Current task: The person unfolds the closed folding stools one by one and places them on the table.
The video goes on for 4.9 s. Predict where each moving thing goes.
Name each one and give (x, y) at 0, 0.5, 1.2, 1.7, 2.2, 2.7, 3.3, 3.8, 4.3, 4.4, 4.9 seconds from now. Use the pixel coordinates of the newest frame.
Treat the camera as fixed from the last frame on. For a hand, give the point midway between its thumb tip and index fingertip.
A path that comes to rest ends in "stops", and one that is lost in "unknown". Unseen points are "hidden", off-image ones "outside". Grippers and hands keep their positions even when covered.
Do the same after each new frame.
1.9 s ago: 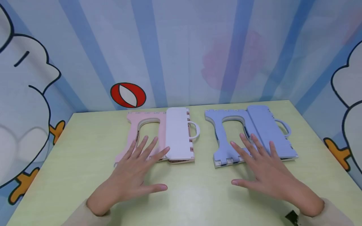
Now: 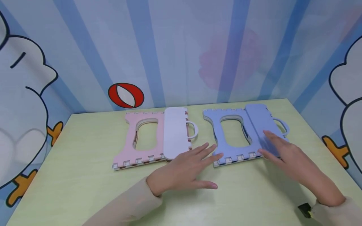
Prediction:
left hand: (217, 165) (221, 161) (227, 159) (232, 159) stops
right hand: (255, 139) (267, 134) (280, 125) (279, 123) (276, 123) (276, 124) (276, 124) (276, 124) (277, 123) (278, 122) (280, 120)

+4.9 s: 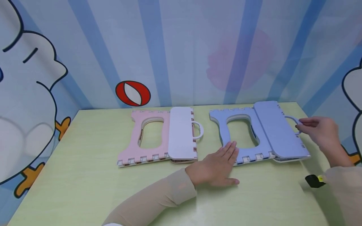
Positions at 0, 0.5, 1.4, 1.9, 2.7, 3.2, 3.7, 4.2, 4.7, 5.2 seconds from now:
blue folding stool: (260, 132) (262, 130) (264, 125) (264, 121) (261, 118) (260, 115) (257, 113) (252, 112) (247, 112) (243, 111)
left hand: (235, 161) (234, 159) (235, 157) (235, 157) (233, 153) (232, 150) (231, 148) (229, 146) stops
right hand: (289, 123) (293, 119) (300, 106) (300, 99) (296, 88) (294, 85) (284, 82) (273, 79) (261, 78) (254, 76)

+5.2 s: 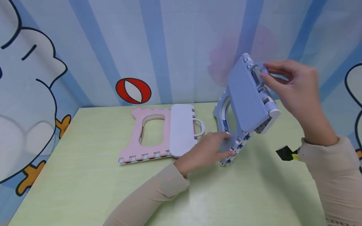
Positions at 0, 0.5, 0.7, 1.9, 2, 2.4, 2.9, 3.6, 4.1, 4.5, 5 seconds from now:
blue folding stool: (244, 109) (242, 108) (241, 108) (233, 108) (233, 108) (232, 108) (232, 108) (232, 108) (233, 109) stops
left hand: (229, 143) (228, 144) (228, 143) (223, 143) stops
right hand: (256, 74) (250, 73) (250, 73) (250, 96) (249, 99) (246, 112) (236, 130) (226, 137) (228, 138) (230, 139) (234, 140)

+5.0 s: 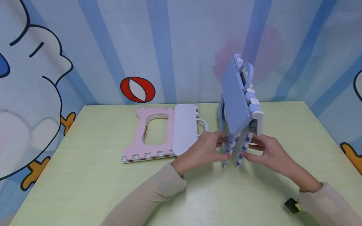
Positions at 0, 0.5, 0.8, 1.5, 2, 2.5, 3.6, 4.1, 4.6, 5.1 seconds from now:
blue folding stool: (240, 110) (240, 111) (241, 111) (242, 112) (243, 112) (244, 112) (246, 112) stops
right hand: (237, 141) (239, 142) (241, 142) (244, 142) (246, 142) (249, 143) (253, 143) (255, 143) (256, 143) (258, 143)

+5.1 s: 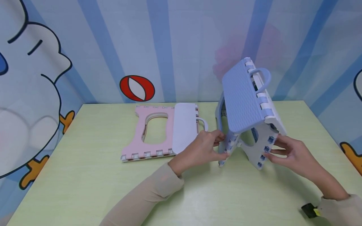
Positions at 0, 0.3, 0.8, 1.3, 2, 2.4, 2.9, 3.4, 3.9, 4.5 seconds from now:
right hand: (258, 142) (258, 142) (260, 142) (261, 142) (262, 141) (263, 141) (265, 141) (266, 141) stops

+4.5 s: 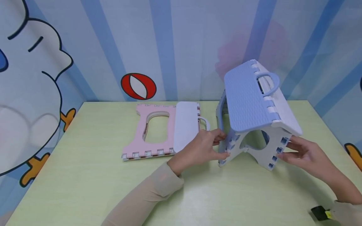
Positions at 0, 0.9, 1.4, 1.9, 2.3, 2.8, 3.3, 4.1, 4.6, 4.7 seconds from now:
left hand: (223, 145) (223, 144) (223, 144) (225, 144) (223, 142) (214, 129) (211, 114) (227, 100) (244, 90) (247, 90)
right hand: (271, 142) (272, 141) (272, 141) (271, 142) (271, 145) (281, 137) (293, 117) (286, 93) (269, 87) (268, 86)

